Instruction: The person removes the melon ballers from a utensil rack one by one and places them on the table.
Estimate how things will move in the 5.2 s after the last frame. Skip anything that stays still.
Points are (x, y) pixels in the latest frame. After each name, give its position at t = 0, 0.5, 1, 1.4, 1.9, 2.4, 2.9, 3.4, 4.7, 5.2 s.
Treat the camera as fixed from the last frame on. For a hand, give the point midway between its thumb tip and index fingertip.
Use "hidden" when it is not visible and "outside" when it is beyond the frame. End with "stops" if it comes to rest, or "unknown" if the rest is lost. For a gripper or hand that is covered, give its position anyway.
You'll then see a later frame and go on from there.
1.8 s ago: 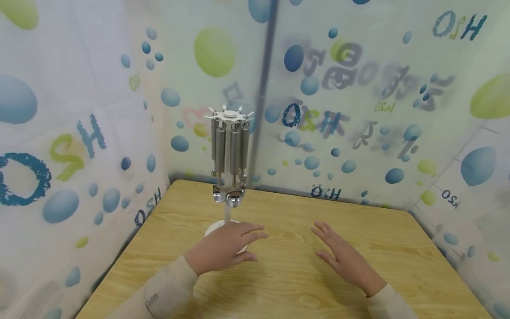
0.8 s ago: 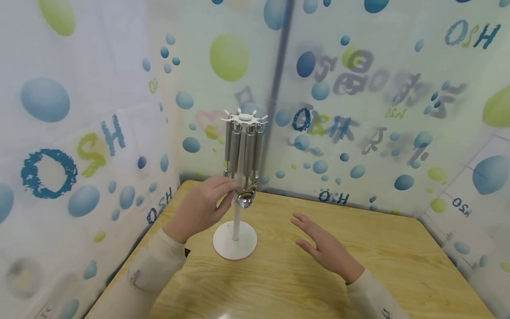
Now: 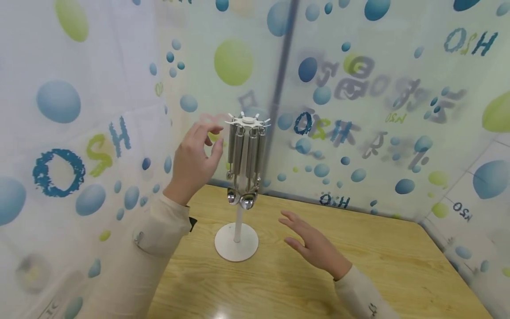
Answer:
left hand: (217, 134) (218, 122) (228, 125) stops
right hand: (277, 230) (278, 231) (272, 231) (271, 221) (273, 178) (259, 153) (255, 143) (255, 142) (258, 142) (260, 141)

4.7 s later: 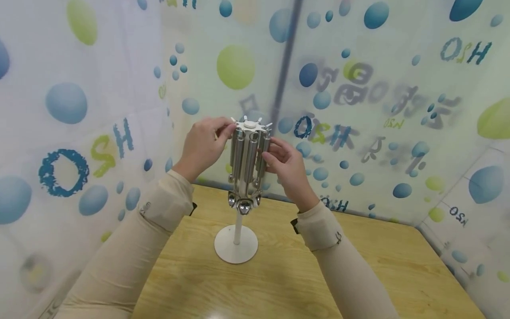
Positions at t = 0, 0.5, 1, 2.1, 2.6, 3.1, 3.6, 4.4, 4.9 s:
large steel melon baller: (262, 165) (264, 165) (265, 167) (279, 177) (284, 189) (284, 196) (281, 205) (277, 225) (272, 238)
right hand: (260, 145) (262, 144) (262, 145) (276, 151) (281, 161) (280, 171) (276, 181) (273, 200) (269, 213)

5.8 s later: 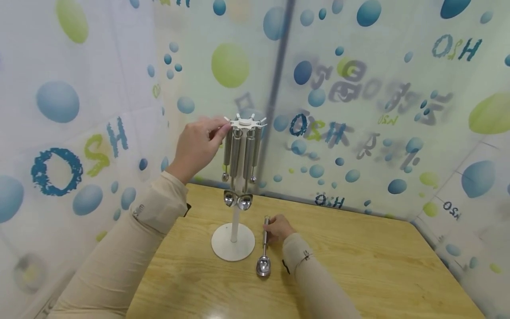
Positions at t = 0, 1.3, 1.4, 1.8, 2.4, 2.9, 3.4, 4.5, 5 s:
right hand: (261, 226) (266, 211) (265, 205) (261, 180) (247, 159) (241, 155) stops

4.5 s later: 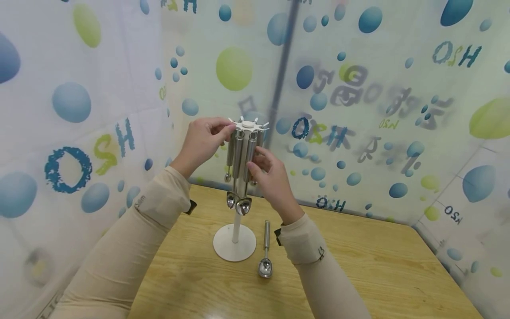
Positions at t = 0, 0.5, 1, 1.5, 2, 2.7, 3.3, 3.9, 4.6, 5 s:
large steel melon baller: (249, 173) (248, 173) (250, 172) (251, 175) (258, 178) (267, 187) (275, 198) (279, 213) (282, 224) (283, 231)
right hand: (246, 153) (246, 153) (246, 154) (247, 158) (256, 162) (265, 168) (270, 178) (275, 190) (279, 202) (280, 209)

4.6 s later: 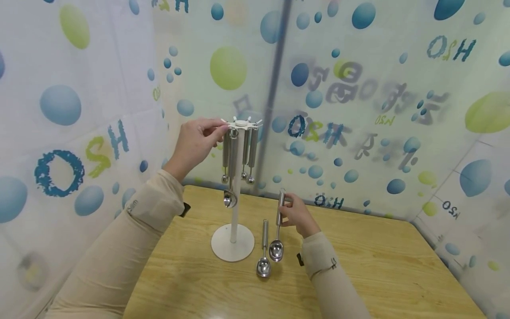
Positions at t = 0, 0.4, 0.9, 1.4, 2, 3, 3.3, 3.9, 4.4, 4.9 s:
large steel melon baller: (279, 223) (281, 228) (279, 237) (277, 242) (274, 246) (273, 247) (275, 269) stops
right hand: (276, 201) (277, 208) (276, 218) (276, 225) (273, 234) (274, 236) (277, 232) (262, 190) (236, 158) (227, 155)

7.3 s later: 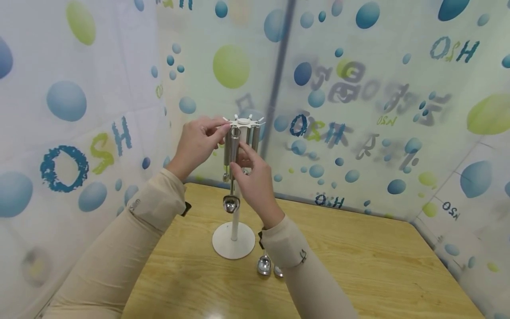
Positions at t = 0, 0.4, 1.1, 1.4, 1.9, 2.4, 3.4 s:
large steel melon baller: (233, 169) (238, 170) (249, 173) (255, 178) (266, 187) (277, 194) (286, 206)
right hand: (230, 151) (235, 152) (246, 156) (253, 161) (265, 168) (276, 174) (285, 184)

